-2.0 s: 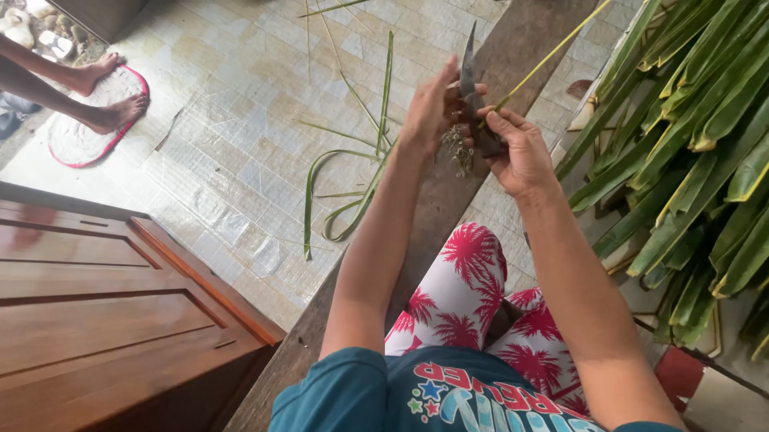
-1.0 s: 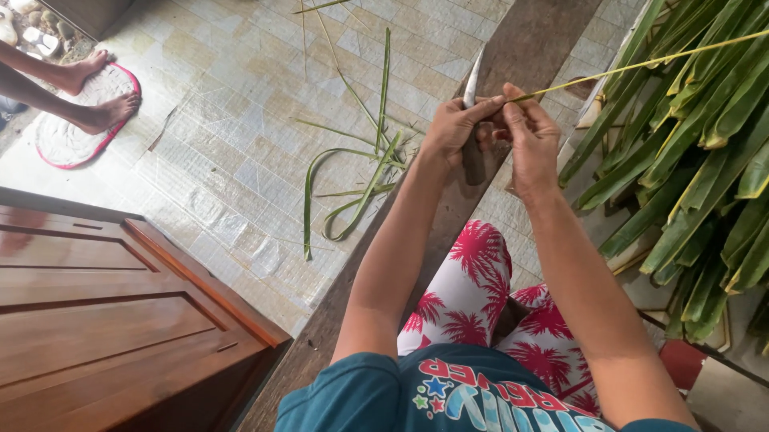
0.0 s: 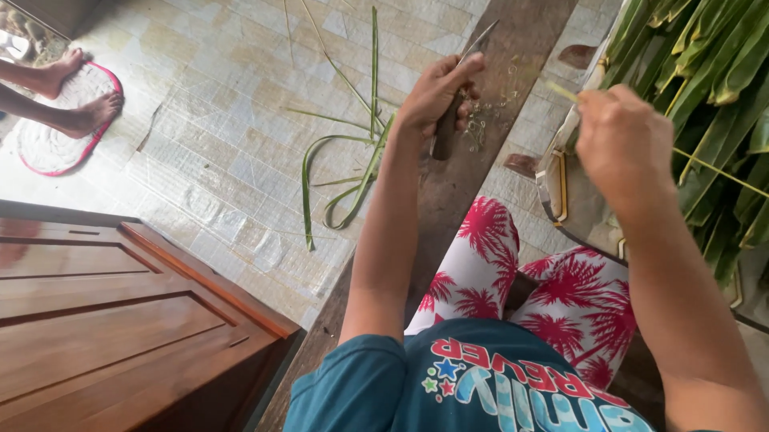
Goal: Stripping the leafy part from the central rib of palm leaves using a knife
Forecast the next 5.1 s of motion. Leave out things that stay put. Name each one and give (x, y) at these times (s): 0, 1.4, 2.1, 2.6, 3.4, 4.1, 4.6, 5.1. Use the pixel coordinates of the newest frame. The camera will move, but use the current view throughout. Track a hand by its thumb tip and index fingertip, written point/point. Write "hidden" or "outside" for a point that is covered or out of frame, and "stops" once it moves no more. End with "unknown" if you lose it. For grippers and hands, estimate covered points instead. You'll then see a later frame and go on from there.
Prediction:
knife with wooden handle: (457, 94) (446, 124) (408, 45) (460, 41) (429, 126) (410, 123) (384, 122) (431, 134)
thin yellow palm rib: (667, 146) (582, 233) (566, 242) (565, 236) (529, 217) (526, 222) (527, 224) (524, 230)
left hand: (477, 57)/(479, 72) (445, 92)/(454, 105) (381, 23)/(401, 23) (449, 16)/(469, 17) (441, 109)/(451, 93) (420, 99)/(426, 76) (395, 84)/(403, 76) (448, 105)/(434, 55)
right hand: (588, 101)/(585, 96) (541, 136)/(537, 130) (525, 149)/(518, 143) (538, 145)/(531, 136) (477, 126)/(471, 118) (466, 138)/(456, 134) (464, 147)/(454, 145) (477, 132)/(474, 122)

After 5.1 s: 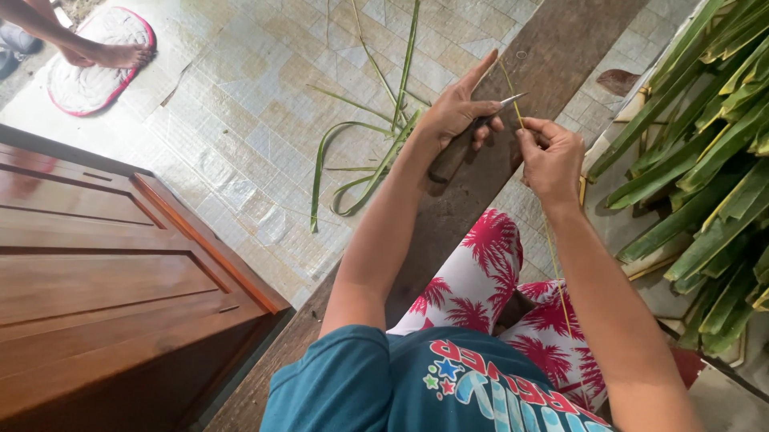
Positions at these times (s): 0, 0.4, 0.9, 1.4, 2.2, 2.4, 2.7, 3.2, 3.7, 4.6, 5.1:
knife with wooden handle: (473, 130) (471, 127) (441, 110) (472, 125) (473, 127) (474, 126) (457, 124) (453, 113) (480, 135) (482, 135) (463, 120)
left hand: (499, 102)/(492, 51) (494, 100)/(492, 57) (459, 71)/(468, 61) (498, 93)/(498, 50) (499, 101)/(499, 53) (499, 101)/(501, 55) (488, 86)/(494, 60) (471, 70)/(480, 58) (508, 108)/(503, 54) (511, 107)/(505, 58) (487, 82)/(496, 63)

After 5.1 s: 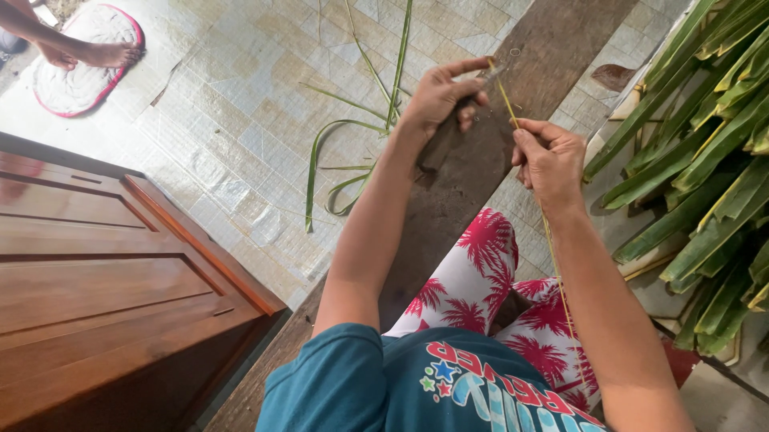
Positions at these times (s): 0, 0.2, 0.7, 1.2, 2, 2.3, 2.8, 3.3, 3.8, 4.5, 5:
knife with wooden handle: (457, 118) (430, 101) (472, 134) (459, 119) (469, 129) (455, 117) (468, 135) (454, 112) (450, 113) (475, 125) (437, 97)
left hand: (481, 79)/(490, 59) (447, 59)/(456, 44) (501, 108)/(509, 99) (484, 93)/(492, 91) (496, 104)/(504, 100) (479, 87)/(490, 85) (501, 107)/(513, 96) (475, 77)/(486, 65) (470, 78)/(479, 63) (506, 97)/(498, 41) (454, 53)/(464, 42)

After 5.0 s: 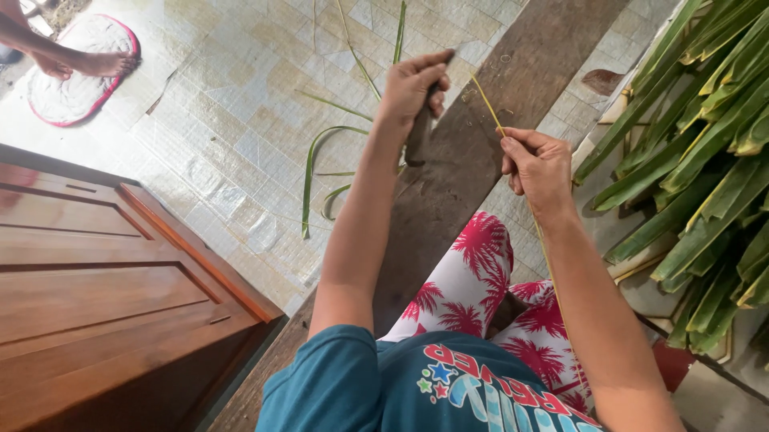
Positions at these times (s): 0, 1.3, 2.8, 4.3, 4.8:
knife with wooden handle: (427, 106) (459, 135) (443, 122) (498, 120) (494, 111)
thin yellow palm rib: (542, 240) (544, 238) (542, 239) (585, 184) (574, 138)
left hand: (442, 63)/(451, 52) (487, 111)/(496, 97) (468, 86)/(475, 82) (516, 138)/(523, 122) (520, 106)/(517, 110)
right hand: (505, 140)/(497, 132) (515, 133)/(507, 126) (505, 143)/(498, 134) (543, 154)/(536, 153) (600, 156)/(597, 150)

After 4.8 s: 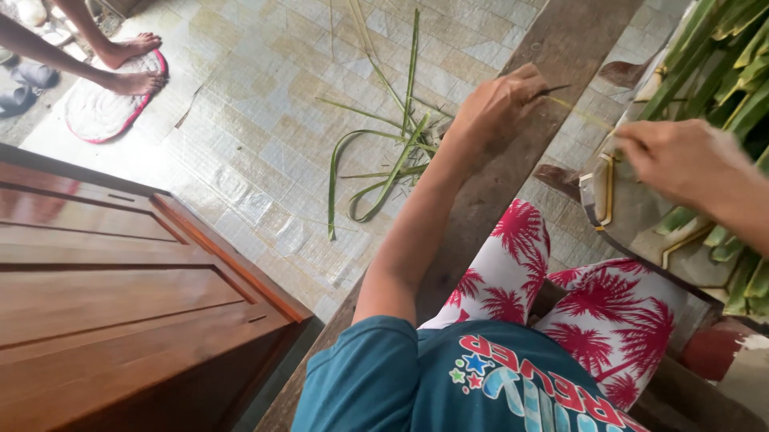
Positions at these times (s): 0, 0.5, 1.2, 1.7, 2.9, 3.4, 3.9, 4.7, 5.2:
knife with wooden handle: (519, 101) (390, 103) (264, 268) (270, 269) (549, 117) (544, 93) (535, 104) (541, 103) (537, 110)
thin yellow palm rib: (601, 122) (437, 55) hidden hidden hidden hidden hidden hidden hidden
left hand: (545, 94)/(542, 98) (403, 94)/(401, 105) (255, 255)/(257, 254) (269, 243)/(265, 253) (570, 75)/(595, 72) (556, 46)/(577, 44) (540, 61)/(559, 57) (554, 69)/(573, 63) (548, 72)/(569, 63)
right hand: (629, 139)/(625, 133) (741, 177)/(729, 177) (572, 228)/(563, 217) (589, 230)/(583, 225) (720, 13)/(709, 13) unknown

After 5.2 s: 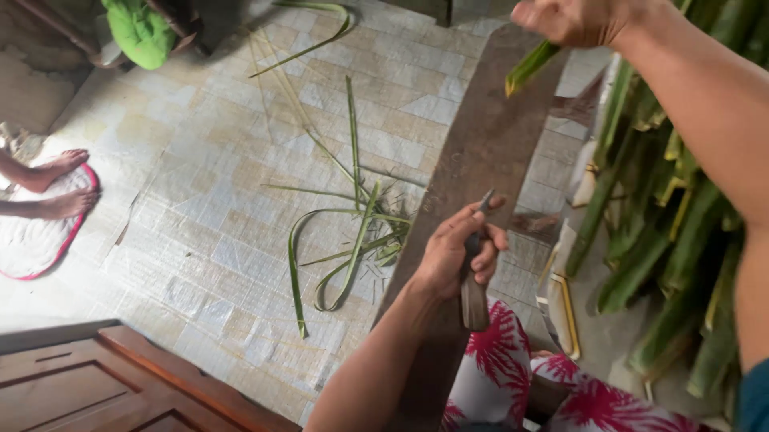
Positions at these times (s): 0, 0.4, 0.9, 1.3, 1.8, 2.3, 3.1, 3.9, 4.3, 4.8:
knife with wooden handle: (475, 256) (476, 252) (481, 262) (478, 266) (481, 263) outside outside outside (734, 322) (643, 313)
green palm leaf: (538, 58) (740, 224) outside outside outside outside outside outside outside outside
left hand: (478, 213)/(500, 198) (483, 213)/(506, 197) (490, 226)/(514, 209) (490, 229)/(514, 212) (494, 230)/(518, 212) outside outside outside outside (700, 298)/(692, 313)
right hand: (519, 33)/(569, 44) (722, 176)/outside outside outside outside outside outside outside outside outside

